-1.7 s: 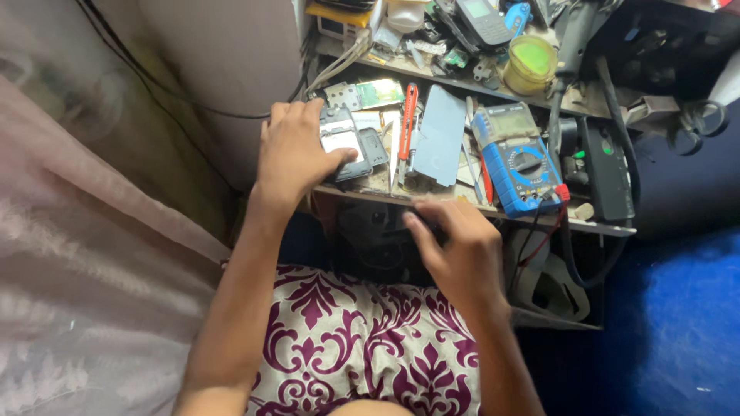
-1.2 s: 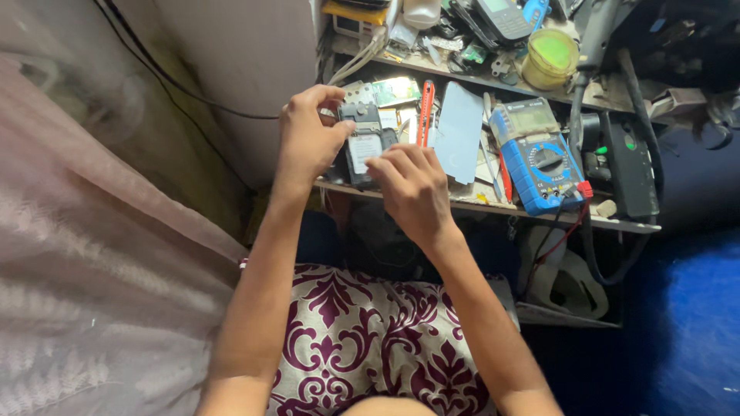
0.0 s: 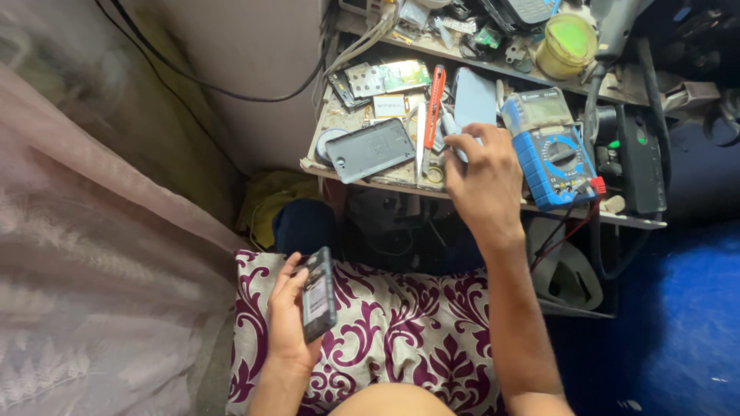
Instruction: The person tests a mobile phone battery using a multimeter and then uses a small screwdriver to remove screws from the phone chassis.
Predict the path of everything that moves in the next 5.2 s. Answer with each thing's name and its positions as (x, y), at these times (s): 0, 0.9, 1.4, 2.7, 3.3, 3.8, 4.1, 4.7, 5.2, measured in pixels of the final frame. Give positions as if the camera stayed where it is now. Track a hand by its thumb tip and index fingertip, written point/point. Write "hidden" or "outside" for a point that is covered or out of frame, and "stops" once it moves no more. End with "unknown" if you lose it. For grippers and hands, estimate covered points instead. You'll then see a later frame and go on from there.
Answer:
black smartphone with exposed back: (318, 294) (342, 232) (339, 197) (320, 92) (295, 92) (326, 211) (375, 265) (383, 262) (393, 238)
grey phone back cover: (370, 150) (370, 150) (368, 140) (364, 137) (353, 137) (347, 140) stops
silver precision screwdriver: (454, 136) (456, 105) (423, 122) (423, 114) (433, 121) (429, 107) (422, 102) (420, 102) (465, 165)
red utility knife: (435, 109) (420, 115) (433, 114) stops
blue-grey rectangular panel: (475, 104) (475, 88) (484, 118) stops
left hand: (304, 274)/(303, 253) (334, 227)/(345, 206) (337, 187)/(341, 162) (335, 130)/(316, 79) (319, 135)/(294, 77) (354, 212)/(358, 200) (391, 267)/(393, 256) (391, 258)/(398, 254) (354, 214)/(384, 178)
right hand: (448, 154)/(448, 142) (457, 114)/(472, 106) (414, 149)/(412, 135) (412, 151)/(413, 138) (410, 150)/(415, 118) (419, 112)/(415, 82) (410, 107)/(406, 95) (415, 113)/(403, 103) (453, 169)/(464, 144)

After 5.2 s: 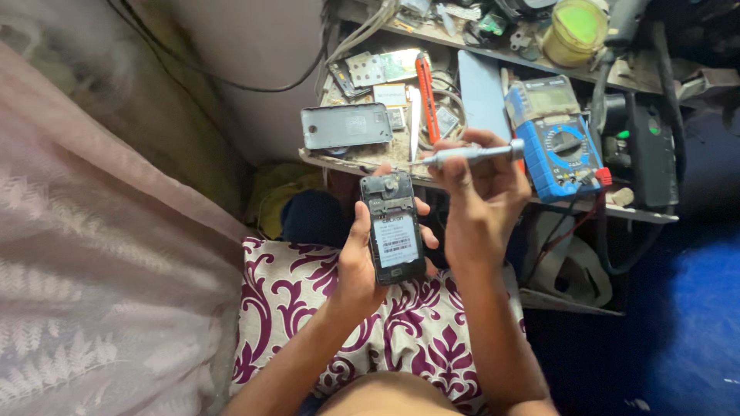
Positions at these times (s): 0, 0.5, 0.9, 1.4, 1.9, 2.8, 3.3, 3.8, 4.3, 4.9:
black smartphone with exposed back: (393, 228) (406, 230) (407, 232) (408, 232) (407, 228) (392, 217) (385, 213) (393, 219) (401, 227) (403, 229)
silver precision screwdriver: (465, 154) (457, 179) (456, 181) (462, 187) (470, 194) (465, 202) (471, 200) (475, 199) (474, 192) (469, 196)
left hand: (354, 203)/(385, 167) (368, 205)/(392, 157) (369, 209)/(393, 158) (371, 207)/(392, 157) (376, 200)/(393, 152) (396, 193)/(403, 189) (400, 198)/(405, 192) (404, 203)/(394, 176) (336, 188)/(385, 160) (368, 199)/(402, 161)
right hand: (452, 158)/(465, 133) (441, 180)/(479, 165) (440, 185)/(478, 170) (444, 188)/(484, 175) (445, 196)/(501, 181) (444, 201)/(493, 182) (451, 201)/(505, 183) (453, 197)/(503, 171) (449, 193)/(511, 166) (447, 194)/(503, 174)

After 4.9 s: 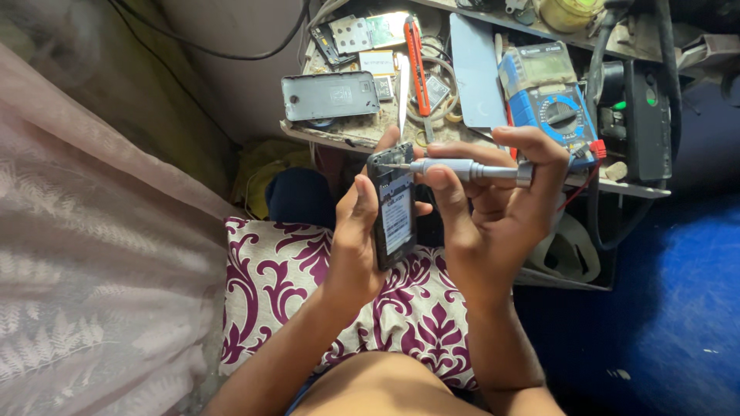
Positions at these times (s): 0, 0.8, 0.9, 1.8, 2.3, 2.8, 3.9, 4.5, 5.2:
black smartphone with exposed back: (393, 207) (394, 208) (393, 207) (403, 206) (405, 206) (410, 212) (406, 207) (408, 185) (416, 182)
silver precision screwdriver: (464, 170) (465, 173) (461, 170) (479, 174) (477, 173) (480, 185) (478, 184) (483, 190) (474, 202)
left hand: (354, 175)/(392, 133) (366, 179)/(386, 131) (368, 178)/(385, 130) (394, 190)/(402, 138) (393, 184)/(404, 138) (397, 187)/(408, 142) (402, 189)/(409, 144) (407, 190)/(411, 146) (416, 199)/(421, 148)
right hand: (440, 167)/(501, 145) (439, 170)/(493, 151) (445, 173)/(495, 147) (458, 159)/(512, 153) (457, 178)/(506, 161) (468, 178)/(507, 174) (463, 194)/(508, 183) (472, 183)/(509, 184) (471, 198)/(474, 200)

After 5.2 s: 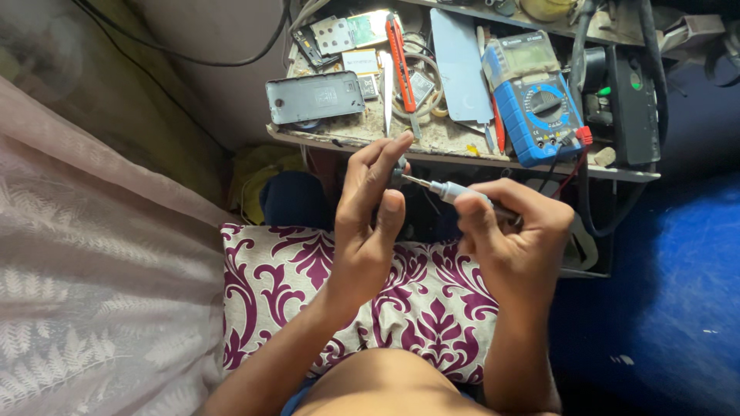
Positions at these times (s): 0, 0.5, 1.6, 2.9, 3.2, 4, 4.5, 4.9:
black smartphone with exposed back: (400, 179) (408, 187) (400, 188) (399, 197) (397, 198) (369, 226) (380, 244) (379, 243)
silver precision screwdriver: (461, 195) (479, 203) (461, 205) (465, 212) (458, 213) (452, 146) (413, 100) (411, 96)
left hand: (400, 195)/(404, 146) (414, 196)/(423, 149) (407, 198)/(413, 152) (408, 211)/(412, 167) (404, 212)/(407, 173) (345, 209)/(366, 177) (354, 216)/(385, 203) (352, 214)/(386, 203)
right hand: (458, 192)/(461, 193) (466, 195)/(471, 191) (472, 192)/(462, 206) (442, 206)/(460, 200) (465, 185)/(463, 216) (437, 145)/(449, 133) (387, 92)/(395, 95) (390, 89)/(395, 92)

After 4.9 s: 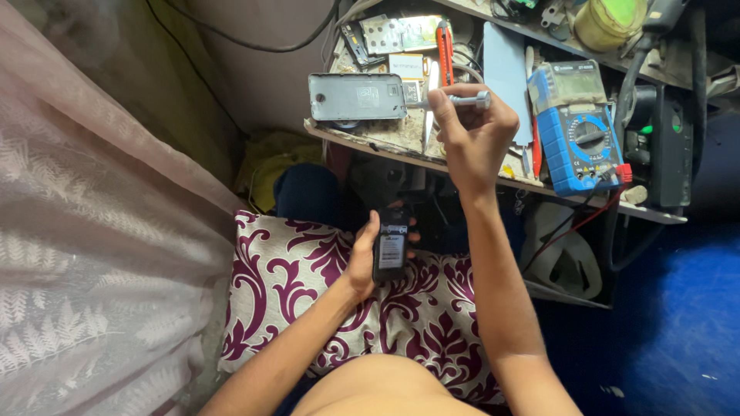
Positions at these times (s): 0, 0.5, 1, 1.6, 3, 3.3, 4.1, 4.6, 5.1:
black smartphone with exposed back: (391, 244) (393, 231) (396, 229) (399, 231) (417, 219) (418, 221) (423, 224) stops
silver precision screwdriver: (456, 101) (466, 197) (469, 205) (468, 207) (498, 213) (502, 214) (504, 222) (491, 221) (491, 220)
left hand: (369, 210)/(402, 203) (353, 193)/(401, 173) (350, 192)/(404, 160) (353, 195)/(406, 162) (403, 235)/(428, 175) (409, 236)/(430, 179) (416, 245)/(434, 187) stops
right hand: (435, 90)/(439, 94) (474, 192)/(468, 186) (470, 200)/(468, 193) (469, 203)/(469, 194) (495, 192)/(498, 197) (468, 222)/(496, 201) (470, 219)/(490, 204) (487, 202)/(487, 205) (476, 209)/(488, 200)

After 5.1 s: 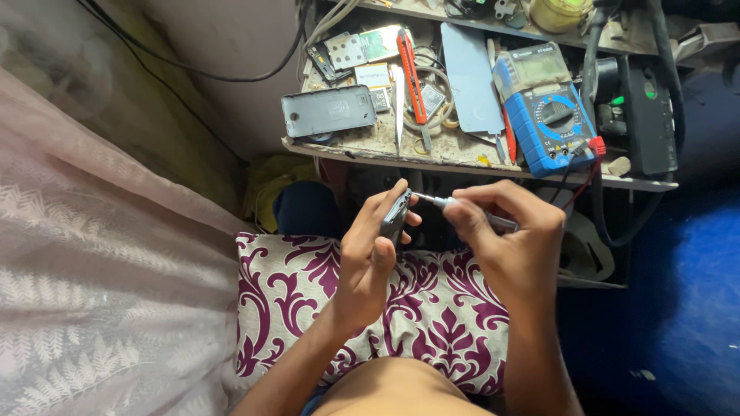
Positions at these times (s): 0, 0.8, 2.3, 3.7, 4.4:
black smartphone with exposed back: (394, 220) (414, 221) (406, 201) (264, 89) (306, 75)
silver precision screwdriver: (465, 210) (481, 214) (474, 200) (495, 203) (521, 212)
left hand: (385, 242)/(404, 182) (408, 244)/(421, 183) (401, 223)/(413, 167) (316, 129)/(280, 43) (324, 134)/(327, 50)
right hand: (448, 201)/(459, 191) (460, 209)/(477, 198) (449, 208)/(463, 185) (520, 186)/(497, 199) (544, 200)/(522, 212)

